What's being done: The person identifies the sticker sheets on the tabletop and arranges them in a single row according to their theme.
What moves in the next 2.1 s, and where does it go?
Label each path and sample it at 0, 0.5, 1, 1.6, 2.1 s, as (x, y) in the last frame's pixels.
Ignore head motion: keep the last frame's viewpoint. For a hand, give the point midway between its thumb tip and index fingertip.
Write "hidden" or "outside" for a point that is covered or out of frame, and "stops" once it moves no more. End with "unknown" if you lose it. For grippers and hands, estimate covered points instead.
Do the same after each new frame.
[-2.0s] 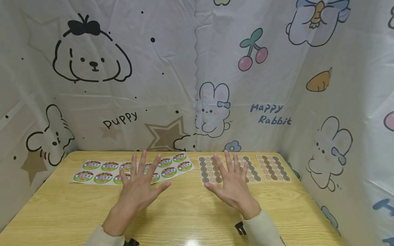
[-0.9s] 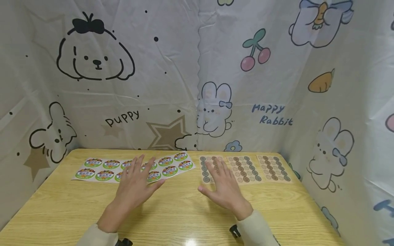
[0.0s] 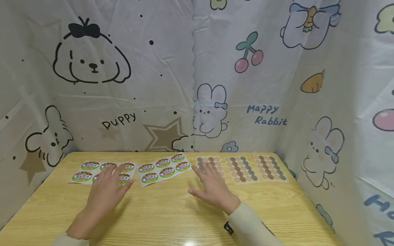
left hand: (131, 171) (120, 172) (109, 174) (100, 172) (94, 172)
right hand: (190, 175) (184, 176) (180, 176) (175, 176) (169, 177)

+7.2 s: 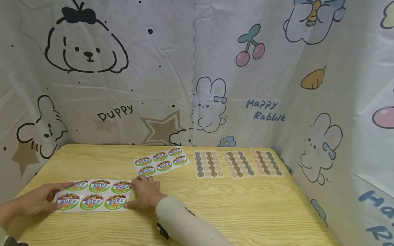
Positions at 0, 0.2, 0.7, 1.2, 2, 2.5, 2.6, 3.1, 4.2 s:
white sheet of green oval fruit stickers: (95, 194) (96, 194) (95, 195) (96, 195) (96, 193) (93, 194) (93, 193) (96, 194) (103, 198)

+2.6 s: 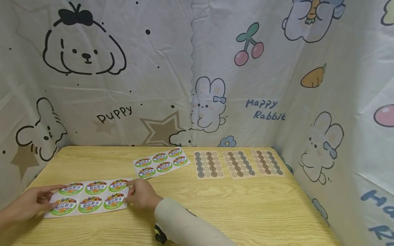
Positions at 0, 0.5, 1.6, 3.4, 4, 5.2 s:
white sheet of green oval fruit stickers: (93, 195) (96, 196) (103, 200) (108, 220) stops
left hand: (67, 192) (69, 190) (75, 193) (83, 211) (78, 214) (78, 215)
right hand: (127, 190) (128, 190) (131, 197) (140, 218) stops

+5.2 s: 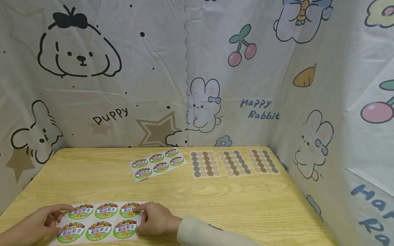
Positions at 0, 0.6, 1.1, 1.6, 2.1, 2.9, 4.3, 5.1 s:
left hand: (75, 217) (76, 217) (76, 215) (78, 207) (88, 190) (113, 180) (130, 171) (140, 169)
right hand: (137, 218) (136, 218) (136, 218) (141, 209) (154, 195) (172, 181) (179, 163) (181, 163)

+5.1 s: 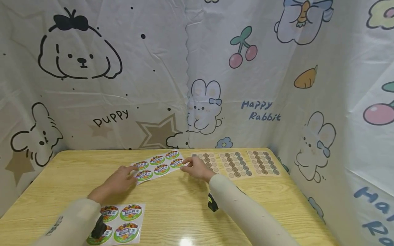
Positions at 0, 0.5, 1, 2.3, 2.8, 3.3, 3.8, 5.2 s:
white sheet of green oval fruit stickers: (159, 165) (159, 165) (156, 170) (153, 174) stops
left hand: (140, 172) (142, 174) (136, 175) (131, 178) stops
right hand: (182, 165) (183, 165) (182, 169) (175, 175) stops

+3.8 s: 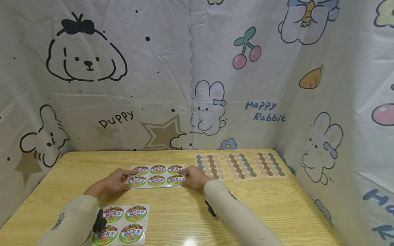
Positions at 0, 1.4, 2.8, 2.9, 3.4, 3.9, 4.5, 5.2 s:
right hand: (179, 177) (180, 176) (180, 175) (180, 175) (180, 175) (181, 172) (183, 171) (190, 172)

